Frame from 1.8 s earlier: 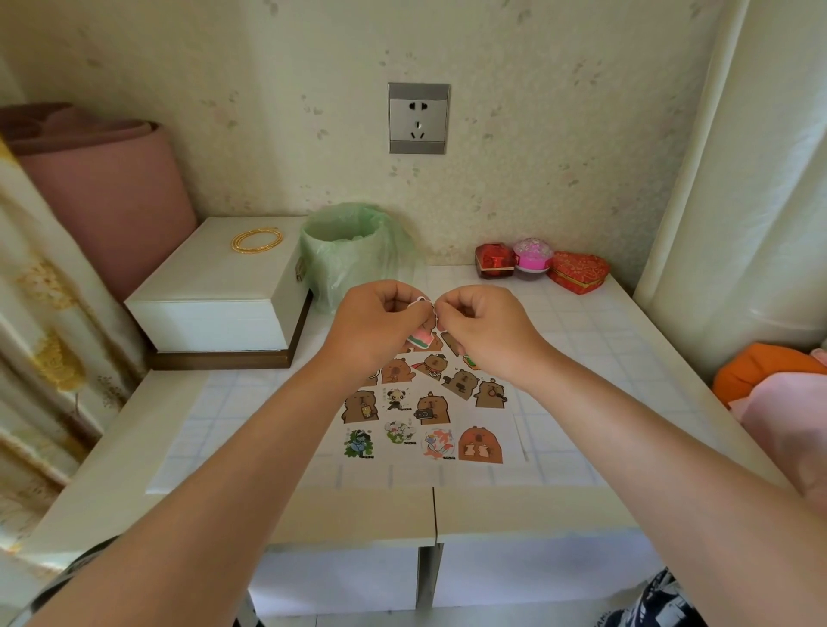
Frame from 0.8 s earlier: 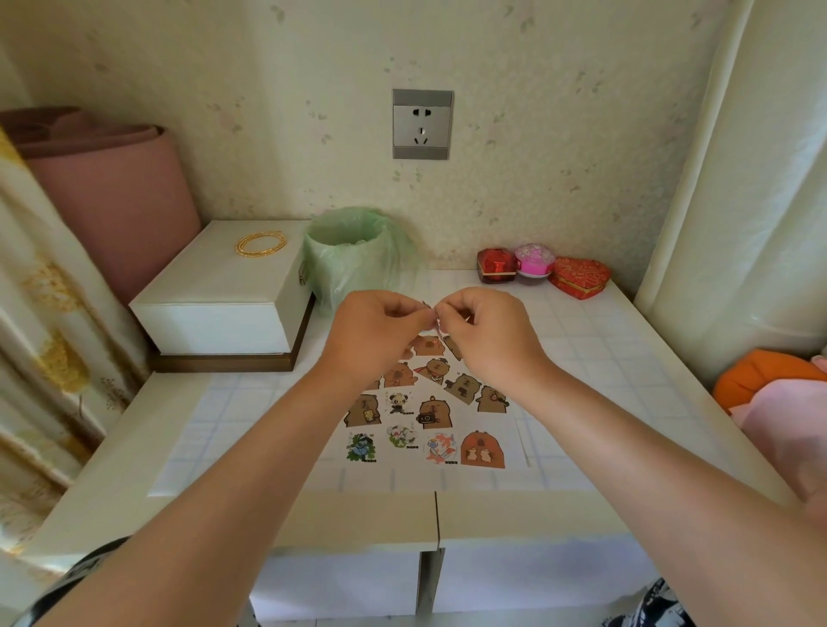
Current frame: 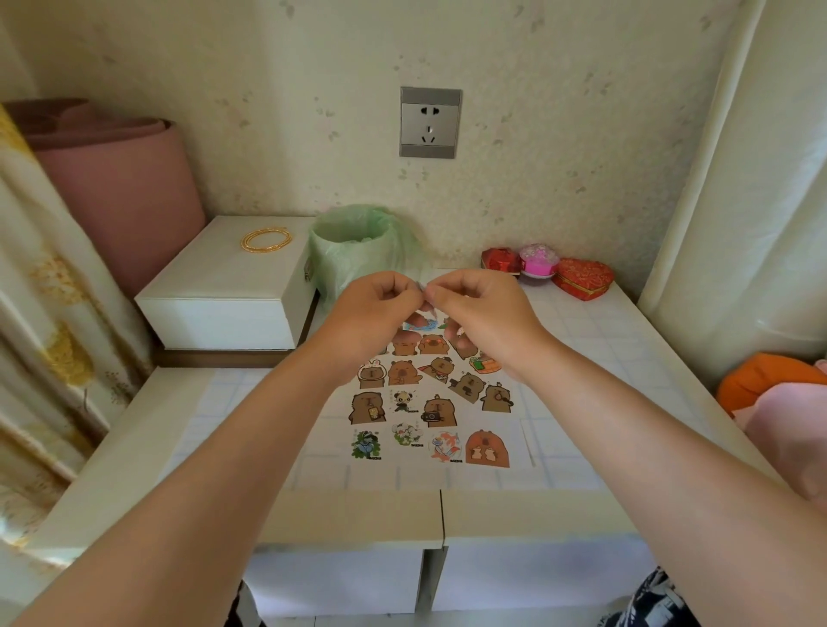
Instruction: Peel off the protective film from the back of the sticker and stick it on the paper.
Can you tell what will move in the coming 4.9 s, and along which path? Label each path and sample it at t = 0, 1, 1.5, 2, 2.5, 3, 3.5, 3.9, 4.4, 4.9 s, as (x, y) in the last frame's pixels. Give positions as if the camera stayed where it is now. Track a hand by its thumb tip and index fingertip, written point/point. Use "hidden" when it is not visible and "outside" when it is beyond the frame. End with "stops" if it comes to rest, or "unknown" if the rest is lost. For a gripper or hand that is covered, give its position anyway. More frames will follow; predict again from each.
capybara watermelon sticker: (425, 310) (307, 239) (301, 243) (363, 279) (466, 326) (493, 384) (508, 401) (506, 406) (506, 403) (502, 371)
left hand: (419, 295)/(426, 304) (297, 249)/(302, 256) (281, 259)/(291, 266) (351, 291)/(347, 295) (443, 299)/(439, 319) (492, 367)/(477, 379) (491, 385)/(489, 375) (507, 397)/(493, 391) (501, 397)/(492, 380) (486, 376)/(489, 346)
right hand: (431, 289)/(425, 294) (327, 229)/(324, 231) (347, 213)/(351, 212) (373, 298)/(373, 282) (481, 326)/(476, 330) (500, 390)/(503, 380) (521, 402)/(520, 402) (518, 403)/(522, 390) (517, 403)/(520, 400) (516, 362)/(515, 360)

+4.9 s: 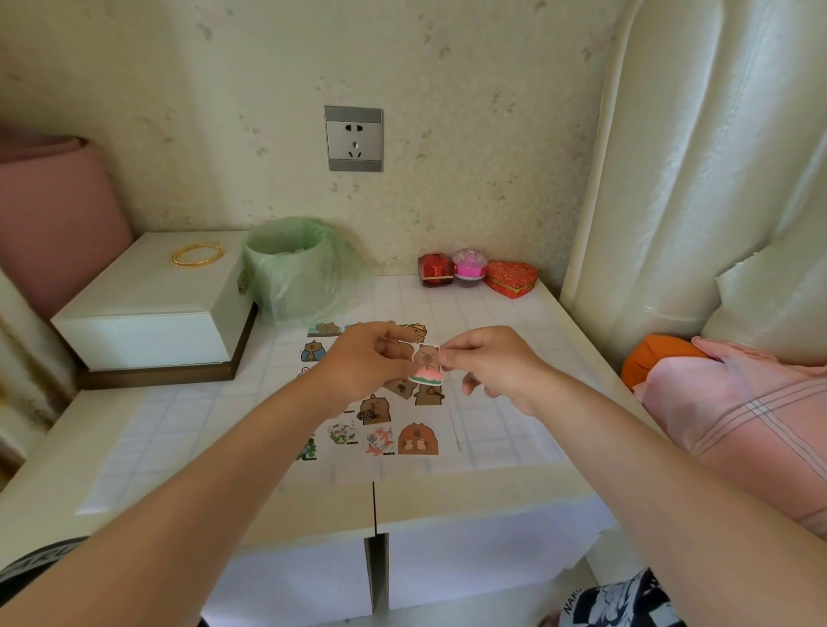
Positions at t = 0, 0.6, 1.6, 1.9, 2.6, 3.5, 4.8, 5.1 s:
capybara watermelon sticker: (428, 366) (432, 389) (404, 406) stops
left hand: (413, 371)/(415, 344) (385, 376)/(397, 362) (396, 403)/(390, 393) (399, 406)/(390, 389) (400, 407)/(402, 403) (390, 436)/(395, 432) (394, 440)/(396, 440) (370, 394)/(378, 360)
right hand: (439, 357)/(439, 355) (441, 382)/(442, 381) (406, 397)/(405, 395) (406, 402)/(404, 402) (422, 404)/(410, 405) (434, 420)/(411, 414) (432, 435)/(415, 424) (399, 393)/(403, 384)

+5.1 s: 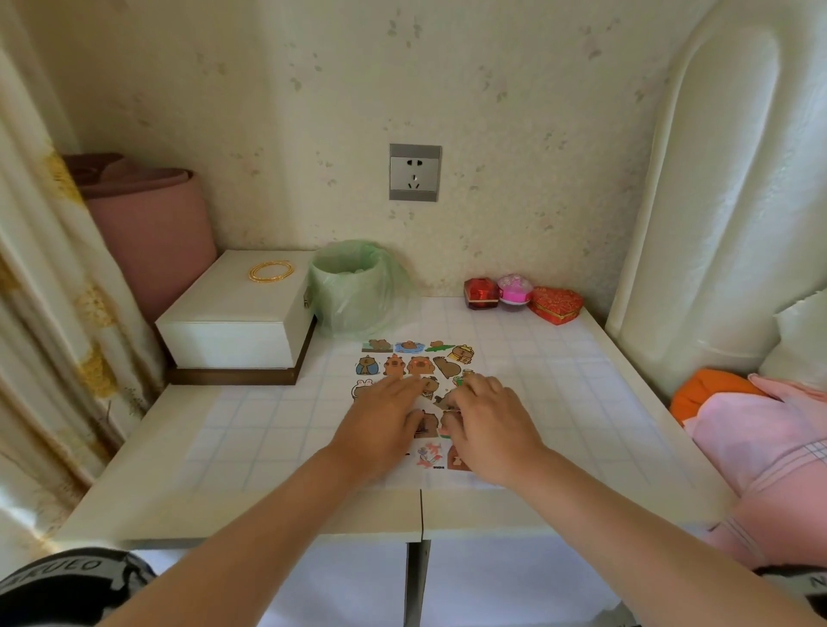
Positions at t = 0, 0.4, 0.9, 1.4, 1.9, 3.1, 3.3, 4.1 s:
left hand: (420, 407)/(428, 376) (412, 409)/(405, 372) (399, 401)/(387, 372) (411, 362)/(412, 334) (400, 362)/(385, 333) (395, 376)/(385, 346) (389, 377)/(369, 348) (369, 412)/(370, 375)
right hand: (447, 408)/(450, 400) (421, 424)/(428, 378) (428, 412)/(452, 378) (417, 362)/(417, 334) (419, 362)/(442, 332) (442, 374)/(457, 347) (443, 373)/(465, 347) (435, 409)/(446, 374)

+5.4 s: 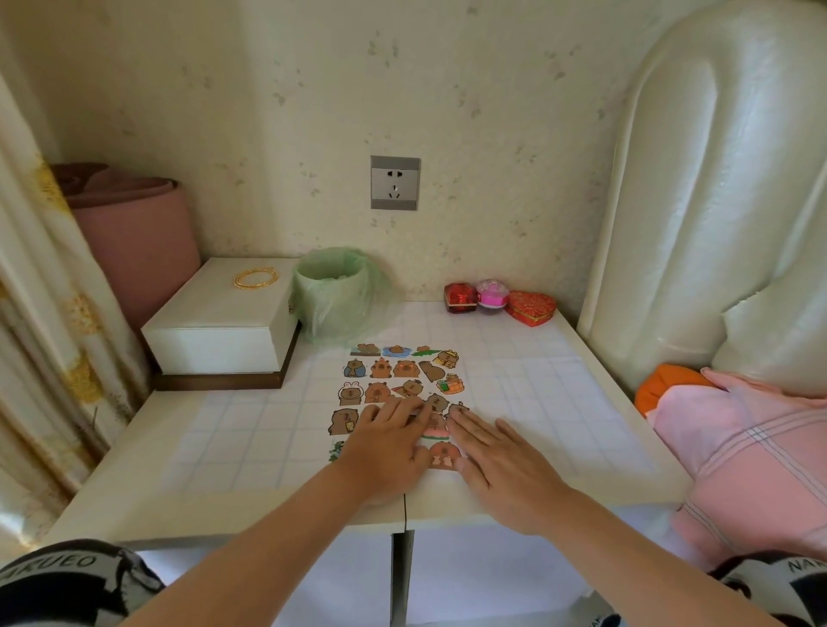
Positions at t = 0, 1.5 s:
left hand: (426, 443)/(429, 403) (348, 459)/(349, 412)
right hand: (458, 451)/(446, 412) (434, 458)/(421, 424)

